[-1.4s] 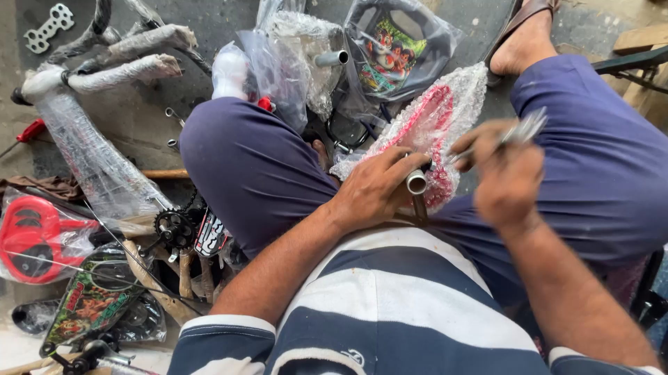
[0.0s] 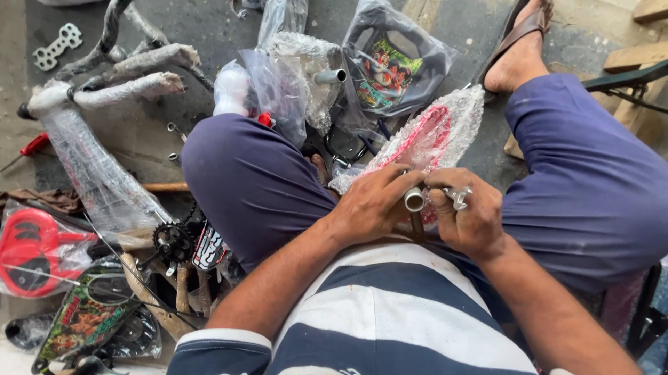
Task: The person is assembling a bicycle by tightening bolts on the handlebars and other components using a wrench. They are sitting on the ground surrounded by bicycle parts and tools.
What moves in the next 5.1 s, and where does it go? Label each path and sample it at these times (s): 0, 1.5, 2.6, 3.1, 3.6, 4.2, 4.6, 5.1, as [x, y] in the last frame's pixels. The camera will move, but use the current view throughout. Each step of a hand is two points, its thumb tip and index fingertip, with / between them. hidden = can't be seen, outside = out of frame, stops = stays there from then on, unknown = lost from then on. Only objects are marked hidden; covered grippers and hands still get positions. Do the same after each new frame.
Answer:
bubble-wrapped pink bicycle saddle with seat post and backrest: [420, 154] [407, 139] [423, 144] [380, 124] [421, 128] [435, 139] [426, 131] [422, 126]
silver open-ended wrench: [451, 194] [507, 142] hidden [459, 87] [533, 123] [499, 130] [515, 189] [479, 125]
left hand: [412, 212]/[422, 171] [399, 182]/[395, 132] [373, 178]/[366, 144] [372, 158]/[359, 105] [434, 187]/[423, 131] [455, 198]/[442, 148] [442, 185]/[431, 132] [439, 184]/[428, 139]
right hand: [432, 189]/[436, 183] [510, 137]/[494, 139] [448, 103]/[422, 85] [446, 99]/[441, 95] [548, 110]/[549, 95] [506, 116]/[527, 92] [505, 176]/[540, 161] [496, 100]/[495, 95]

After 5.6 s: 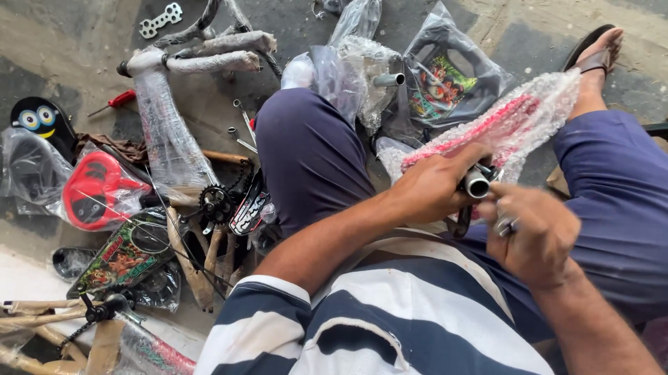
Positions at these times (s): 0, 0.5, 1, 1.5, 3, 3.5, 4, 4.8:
bubble-wrapped pink bicycle saddle with seat post and backrest: [485, 141] [484, 145] [483, 148] [501, 153] [627, 152] [561, 139] [578, 150] [313, 96]
silver open-ended wrench: [502, 217] [539, 157] [541, 221] hidden hidden hidden hidden hidden
left hand: [483, 194]/[487, 154] [489, 201]/[484, 161] [485, 203]/[484, 160] [482, 201]/[490, 187] [509, 197]/[553, 131] [497, 188]/[488, 155] [481, 185]/[487, 159] [288, 116]/[292, 71]
right hand: [503, 194]/[530, 195] [565, 137]/[563, 136] [522, 210]/[530, 208] [427, 198]/[429, 177] outside/[595, 107] [618, 142]/[535, 108] [592, 160]/[539, 110] [544, 123]/[538, 106]

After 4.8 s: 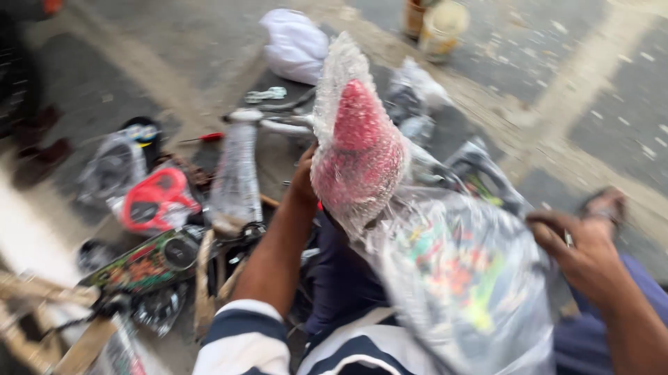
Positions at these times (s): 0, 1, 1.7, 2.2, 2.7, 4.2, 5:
bubble-wrapped pink bicycle saddle with seat post and backrest: [360, 156] [348, 155] [353, 145] [358, 143] [362, 129] [445, 220] [458, 243]
silver open-ended wrench: hidden hidden [411, 169] [430, 173] [467, 199] [530, 266] [566, 237]
left hand: [338, 162]/[351, 137] [336, 144]/[356, 136] [322, 138]/[348, 137] [331, 142]/[346, 130] [327, 118]/[340, 107] [438, 223]/[440, 214] [454, 258]/[455, 245]
right hand: [531, 229]/[528, 219] [380, 169]/[376, 148] [387, 165]/[387, 141] [409, 165]/[404, 147] [457, 201]/[454, 189] [531, 248]/[525, 243] [535, 249]/[551, 222]

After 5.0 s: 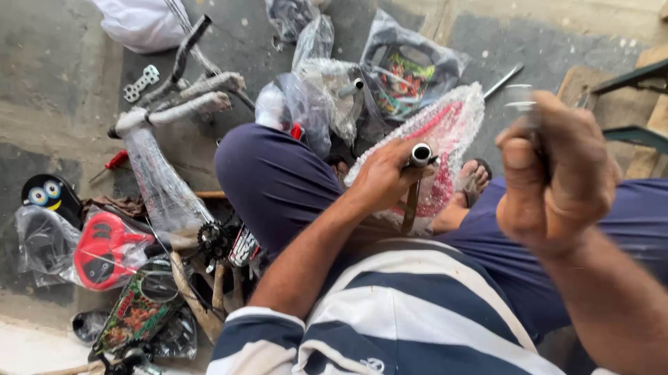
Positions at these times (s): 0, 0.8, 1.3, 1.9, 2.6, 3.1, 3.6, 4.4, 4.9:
bubble-wrapped pink bicycle saddle with seat post and backrest: [426, 154] [429, 146] [412, 143] [406, 129] [406, 136] [401, 131] stops
silver open-ended wrench: [530, 125] [583, 76] [554, 84] [472, 141] [460, 116] [441, 124] [435, 124] [418, 151] [432, 138]
left hand: [428, 172]/[425, 158] [428, 168]/[423, 149] [417, 164]/[413, 136] [415, 160]/[409, 136] [419, 170]/[415, 137] [410, 175]/[408, 140] stops
right hand: [501, 150]/[506, 120] [461, 141]/[441, 130] [557, 98]/[544, 81] [471, 137]/[474, 131] [466, 101]/[480, 82] [448, 108]/[454, 100] [443, 104]/[449, 91] [420, 139]/[423, 132] [413, 142]/[418, 130]

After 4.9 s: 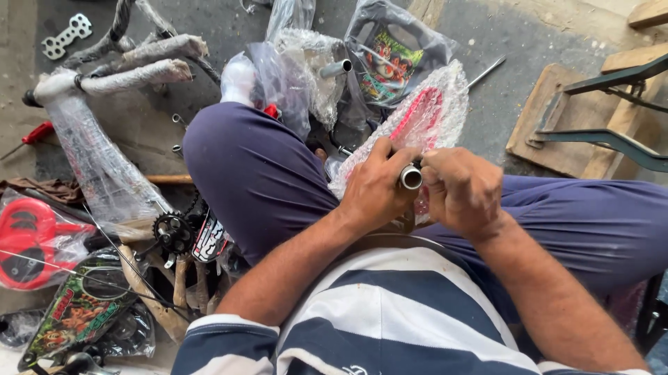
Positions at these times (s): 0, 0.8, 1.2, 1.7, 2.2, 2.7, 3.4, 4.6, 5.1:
silver open-ended wrench: [453, 154] [471, 131] [456, 130] [457, 152] [469, 154] [451, 158] [467, 129] [483, 137] [455, 126]
right hand: [432, 158]/[442, 147] [481, 106]/[487, 101] [474, 99]/[473, 96] [447, 144]/[459, 135] [477, 138]/[488, 134] [453, 141]/[462, 138] [486, 97]/[487, 89] [479, 120]/[487, 114] [462, 100]/[462, 98]

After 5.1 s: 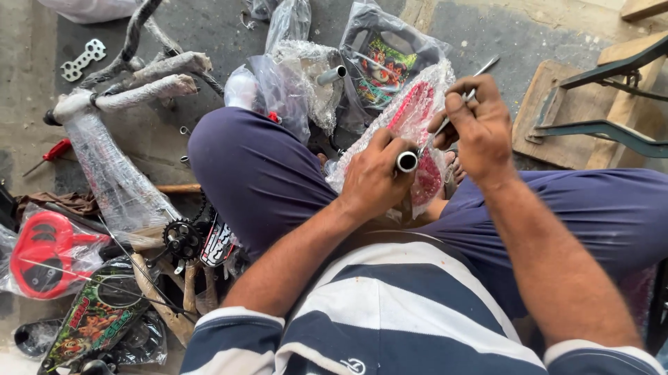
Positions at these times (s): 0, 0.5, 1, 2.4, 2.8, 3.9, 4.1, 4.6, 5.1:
bubble-wrapped pink bicycle saddle with seat post and backrest: [405, 135] [410, 139] [409, 142] [405, 129] [405, 126] [218, 67] [197, 50] [240, 70] [230, 73]
silver open-ended wrench: [447, 122] [447, 137] [447, 155] [434, 145] [460, 103] [479, 156] [485, 143] [331, 44] [319, 54]
left hand: [414, 169]/[413, 149] [416, 179]/[417, 152] [417, 175]/[416, 158] [409, 173]/[411, 144] [413, 166]/[411, 135] [134, 112]/[172, 78] [145, 105]/[170, 75] [183, 110]/[209, 111] [221, 131]/[204, 109]
right hand: [450, 95]/[451, 94] [413, 190]/[424, 172] [442, 148]/[453, 138] [433, 133]/[442, 129] [489, 74]/[480, 75] [444, 168]/[424, 120] [468, 147]/[426, 116] [308, 29]/[291, 26] [292, 29]/[280, 53]

